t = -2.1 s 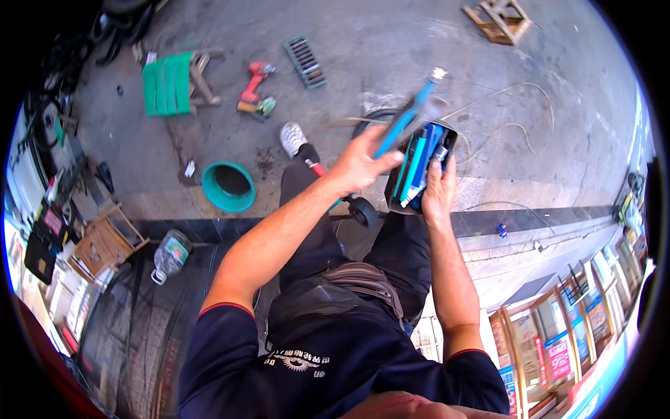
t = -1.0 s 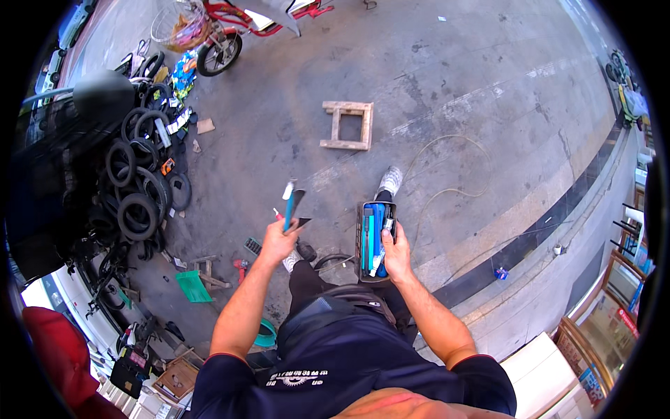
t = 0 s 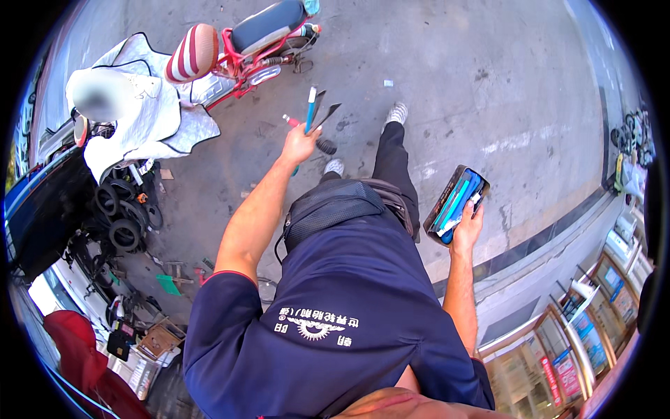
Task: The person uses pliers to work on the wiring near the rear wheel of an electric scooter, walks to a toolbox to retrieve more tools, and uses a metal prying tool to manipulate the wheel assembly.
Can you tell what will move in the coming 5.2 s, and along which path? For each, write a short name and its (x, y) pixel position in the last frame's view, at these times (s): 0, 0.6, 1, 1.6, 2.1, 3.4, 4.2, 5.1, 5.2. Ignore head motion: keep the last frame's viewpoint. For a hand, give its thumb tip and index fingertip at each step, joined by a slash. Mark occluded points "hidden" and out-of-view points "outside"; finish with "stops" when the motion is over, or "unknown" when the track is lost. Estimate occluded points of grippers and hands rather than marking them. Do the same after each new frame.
black tin of small tools: (456, 205) outside outside outside outside outside outside outside outside
bunch of blue-handled tire levers, wrench and air gauge: (308, 126) outside (355, 5) (338, 21) outside stops
left hand: (318, 129)/(314, 134) outside outside (329, 14)/(333, 18) outside/(302, 4) outside/(296, 3) outside (329, 7)/(330, 9) (328, 1)/(327, 4)
right hand: (471, 202)/(471, 194) outside outside outside outside outside outside outside outside

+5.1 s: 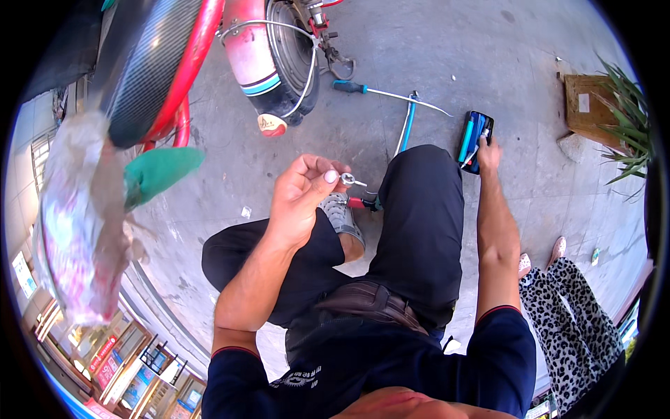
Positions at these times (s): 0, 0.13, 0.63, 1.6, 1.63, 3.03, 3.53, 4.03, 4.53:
small metal valve tool: (350, 179) (361, 188) (410, 211) (422, 189) (423, 186) (341, 155) (367, 161) hidden hidden
left hand: (335, 175)/(333, 172) (347, 181)/(344, 174) (400, 202)/(394, 190) (415, 179)/(409, 168) (416, 177)/(409, 166) (336, 150)/(335, 155) (355, 171)/(350, 171) (166, 309)/(172, 315) (80, 234)/(86, 242)
right hand: (484, 135)/(493, 131) (465, 112)/(472, 96) (308, 123)/(306, 104) (293, 91)/(301, 94) (293, 90)/(301, 93) (303, 95)/(305, 89) (418, 155)/(423, 138) (311, 414)/(319, 388) unknown

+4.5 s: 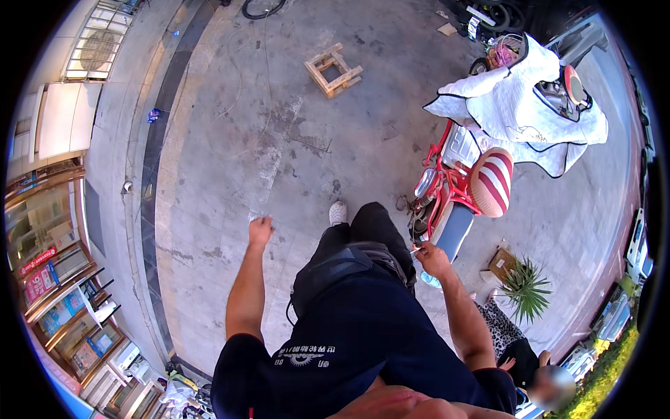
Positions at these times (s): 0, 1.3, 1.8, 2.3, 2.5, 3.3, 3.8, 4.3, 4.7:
left hand: (267, 217)/(266, 224) outside outside unknown
right hand: (414, 252)/(416, 244) outside unknown

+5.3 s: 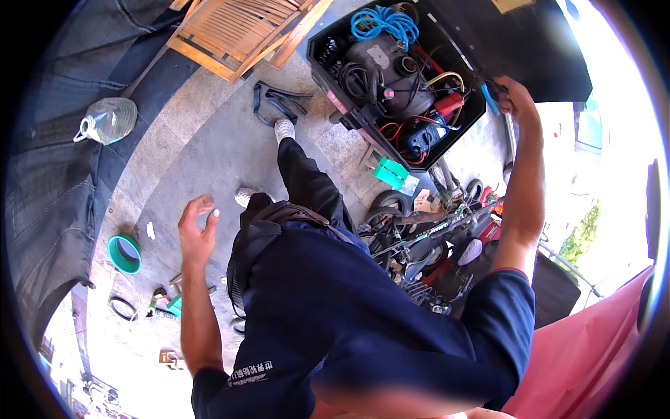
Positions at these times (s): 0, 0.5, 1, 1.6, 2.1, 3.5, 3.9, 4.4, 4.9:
blue-handled long-nose pliers: (490, 94) (165, 177) (181, 372) (137, 378) (119, 412) (118, 387) (143, 405) (152, 407) (165, 412)
left hand: (215, 211)/(209, 199) (179, 269)/(155, 236) (175, 376)/(172, 364) (159, 376)/(162, 372) (194, 363)/(195, 360) (146, 382)/(145, 378) (129, 367)/(127, 365) (171, 398)/(171, 395) (161, 398)/(160, 396)
right hand: (497, 79)/(493, 87) (204, 212)/(211, 201) (184, 370)/(173, 365) (138, 380)/(138, 376) (122, 411)/(123, 409) (117, 386)/(116, 385) (141, 403)/(140, 402) (151, 407)/(149, 406) (163, 412)/(161, 411)

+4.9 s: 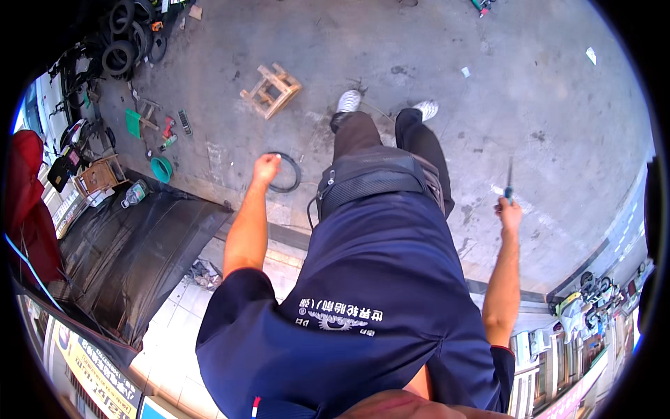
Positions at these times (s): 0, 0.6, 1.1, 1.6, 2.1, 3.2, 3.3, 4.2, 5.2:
blue-handled long-nose pliers: (509, 190) (603, 124) (590, 68) (577, 37) (576, 28) outside outside outside outside
left hand: (279, 157)/(278, 159) (411, 71)/(405, 76) (511, 29)/(504, 29) (575, 76)/(572, 78) (578, 74)/(577, 75) outside outside/(432, 3) (440, 0)/(435, 4) (428, 8)/(429, 5)
right hand: (501, 200)/(499, 205) (599, 129)/(597, 134) (591, 75)/(594, 81) (590, 50)/(585, 41) (587, 35)/(586, 34) outside outside outside (461, 0)/outside

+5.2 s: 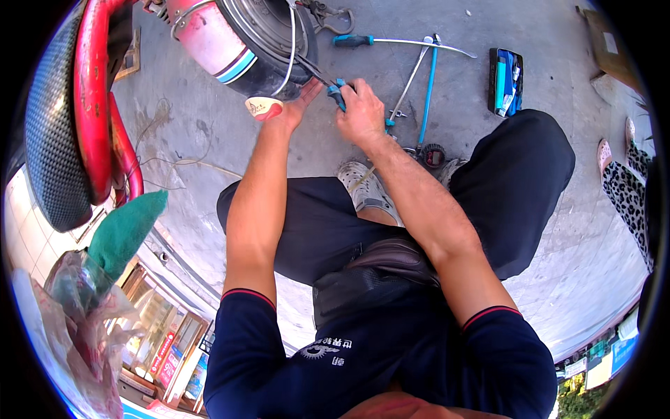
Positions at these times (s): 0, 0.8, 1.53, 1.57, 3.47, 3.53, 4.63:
left hand: (281, 75)/(299, 70) (276, 59)/(300, 59) (294, 63)/(303, 60) (294, 68)/(298, 65) (309, 72)/(304, 77) (309, 71)/(303, 75) (312, 80)/(312, 84)
right hand: (343, 108)/(343, 93) (343, 102)/(341, 87) (347, 108)/(350, 99) (343, 109)/(346, 100) (327, 117)/(324, 108) (331, 113)/(327, 104) (326, 117)/(330, 109)

